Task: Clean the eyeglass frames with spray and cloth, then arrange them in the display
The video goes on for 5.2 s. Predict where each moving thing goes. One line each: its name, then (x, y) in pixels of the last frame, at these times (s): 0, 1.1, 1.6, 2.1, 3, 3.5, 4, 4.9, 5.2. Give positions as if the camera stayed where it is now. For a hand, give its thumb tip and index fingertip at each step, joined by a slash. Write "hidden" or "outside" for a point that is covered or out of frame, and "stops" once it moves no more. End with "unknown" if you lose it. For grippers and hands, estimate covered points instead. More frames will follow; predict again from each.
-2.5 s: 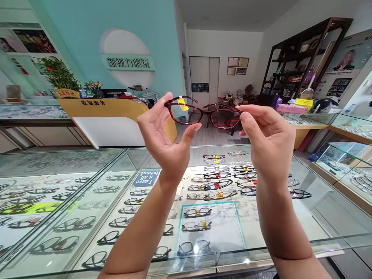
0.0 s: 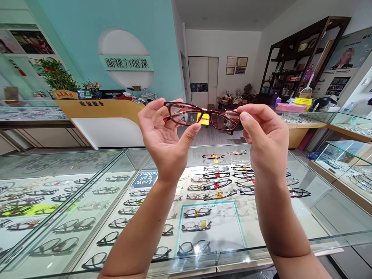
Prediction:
dark red eyeglasses with yellow tag: (205, 116) (200, 124) (198, 137) (208, 134) (233, 138) (236, 149) (240, 155) stops
left hand: (203, 134)/(166, 97) (192, 122)/(199, 117) (204, 138)/(210, 136) (215, 133)/(218, 139) (211, 171)/(199, 170) (214, 173)/(200, 176) (216, 178)/(200, 181) (214, 176)/(195, 179) (214, 176)/(194, 179)
right hand: (240, 113)/(234, 112) (212, 136)/(209, 109) (203, 147)/(196, 128) (202, 145)/(210, 139) (236, 144)/(237, 145) (242, 151)/(240, 149) (243, 152)/(245, 149) (241, 151)/(240, 147) (240, 153)/(237, 149)

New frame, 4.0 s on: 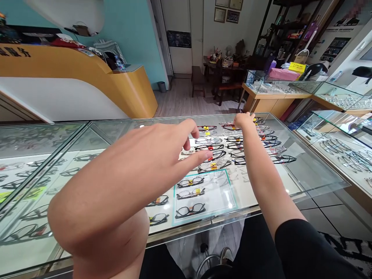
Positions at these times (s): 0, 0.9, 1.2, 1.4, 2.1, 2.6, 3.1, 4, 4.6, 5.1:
thin round-rimmed eyeglasses: hidden hidden hidden (228, 120) (214, 112) (200, 135) (200, 141) (203, 145) (201, 144) (202, 141)
left hand: (218, 155)/(196, 161) (213, 152)/(187, 158) (214, 153)/(186, 158) (215, 155)/(191, 158) (195, 105)/(195, 114) (201, 139)/(201, 139) (205, 147)/(200, 142) (205, 146)/(200, 143) (186, 138)/(190, 137) (181, 136)/(181, 127)
right hand: (235, 124)/(236, 121) (232, 122)/(231, 118) (231, 124)/(228, 121) (230, 122)/(227, 118) (221, 101)/(213, 104) (213, 137)/(208, 139) (214, 137)/(210, 141) (206, 146)/(207, 146) (205, 147)/(206, 149) (209, 142)/(210, 145)

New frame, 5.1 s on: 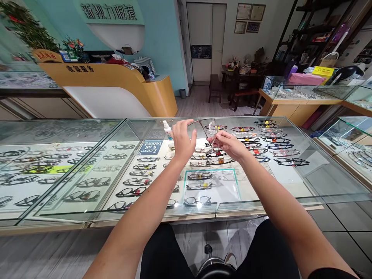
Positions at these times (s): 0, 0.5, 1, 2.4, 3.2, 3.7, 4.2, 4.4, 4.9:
thin round-rimmed eyeglasses: (211, 135) (220, 129) (226, 126) (222, 126) (210, 135) (219, 129) stops
small white spray bottle: (167, 129) (167, 129) (167, 129) (188, 130) (201, 135) (207, 141) (168, 126) (168, 128) (168, 130)
left hand: (193, 130)/(194, 122) (215, 141)/(215, 138) (212, 138)/(212, 139) (184, 116)/(191, 130) (205, 129)/(204, 139) (213, 139)/(208, 146) (173, 126)/(172, 125) (173, 130)/(171, 130) (172, 130)/(166, 125)
right hand: (216, 134)/(218, 139) (222, 129)/(224, 133) (226, 126)/(225, 129) (224, 129)/(227, 132) (212, 138)/(213, 141) (220, 130)/(221, 133) stops

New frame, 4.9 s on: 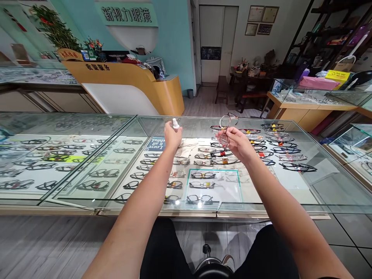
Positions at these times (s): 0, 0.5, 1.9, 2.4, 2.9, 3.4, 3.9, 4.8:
thin round-rimmed eyeglasses: (225, 130) (225, 130) (224, 128) (230, 124) (228, 127) (227, 127) (225, 127) (223, 130)
cream cleaning cloth: (183, 146) (188, 145) (206, 133) (220, 135) (223, 131) (224, 134) (223, 138) (221, 145)
left hand: (179, 128)/(173, 123) (189, 145)/(191, 144) (200, 120)/(194, 124) (217, 129)/(208, 132) (227, 138)/(218, 140) (227, 139)/(215, 132) (229, 142)/(224, 139) (229, 144)/(225, 149)

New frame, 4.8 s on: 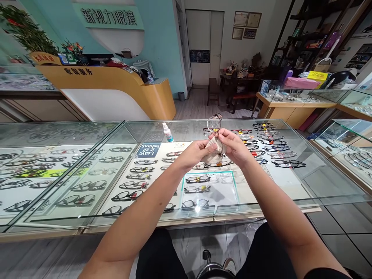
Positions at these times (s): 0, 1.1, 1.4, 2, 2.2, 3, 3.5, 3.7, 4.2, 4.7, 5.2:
thin round-rimmed eyeglasses: (214, 133) (215, 131) (214, 131) (216, 131) (215, 132) (215, 131) (215, 132) (215, 132) (214, 136) (212, 142) (209, 142)
cream cleaning cloth: (212, 149) (214, 146) (212, 147) (217, 148) (213, 153) (219, 153) (217, 152) (217, 152) (204, 132) (207, 132) (205, 136)
left hand: (221, 147)/(218, 152) (225, 146)/(220, 145) (218, 139)/(215, 144) (226, 147)/(220, 145) (218, 139)/(217, 143) (215, 138)/(219, 144) (220, 142)/(219, 142) (215, 138)/(216, 145) (197, 125)/(207, 135) (206, 130)/(207, 138) (214, 138)/(207, 138)
right hand: (218, 134)/(219, 138) (218, 133)/(218, 138) (216, 135)/(217, 140) (219, 133)/(218, 138) (216, 135)/(217, 140) (219, 133)/(217, 138) (217, 134)/(216, 139) (218, 134)/(216, 139) (216, 137)/(216, 143) (212, 141)/(213, 145) (208, 145)/(206, 149)

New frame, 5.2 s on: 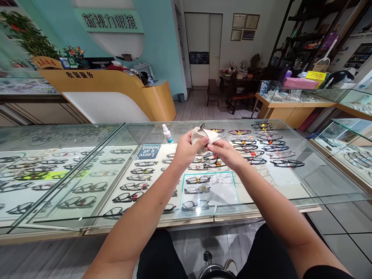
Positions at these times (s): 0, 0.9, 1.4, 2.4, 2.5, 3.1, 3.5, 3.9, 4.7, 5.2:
thin round-rimmed eyeglasses: (208, 143) (207, 143) (208, 142) (204, 148) (203, 146) (219, 128) (220, 128) (211, 137) (211, 133) (205, 78)
cream cleaning cloth: (203, 137) (203, 138) (204, 135) (204, 140) (203, 138) (186, 130) (186, 139) (186, 138) (185, 137) (170, 88)
left hand: (212, 139)/(206, 138) (212, 139)/(204, 138) (209, 138)/(205, 135) (206, 132)/(200, 141) (201, 129)/(200, 142) (186, 122)/(189, 124) (196, 130)/(186, 145) (215, 147)/(205, 121) (207, 136)/(192, 125) (207, 84)/(182, 75)
right hand: (206, 146)/(205, 149) (205, 147)/(205, 150) (209, 142)/(209, 146) (201, 152)/(199, 151) (203, 149)/(201, 148) (221, 130)/(225, 136) (222, 129)/(225, 135) (216, 139)/(219, 144) (217, 137)/(221, 126) (217, 99)/(222, 76)

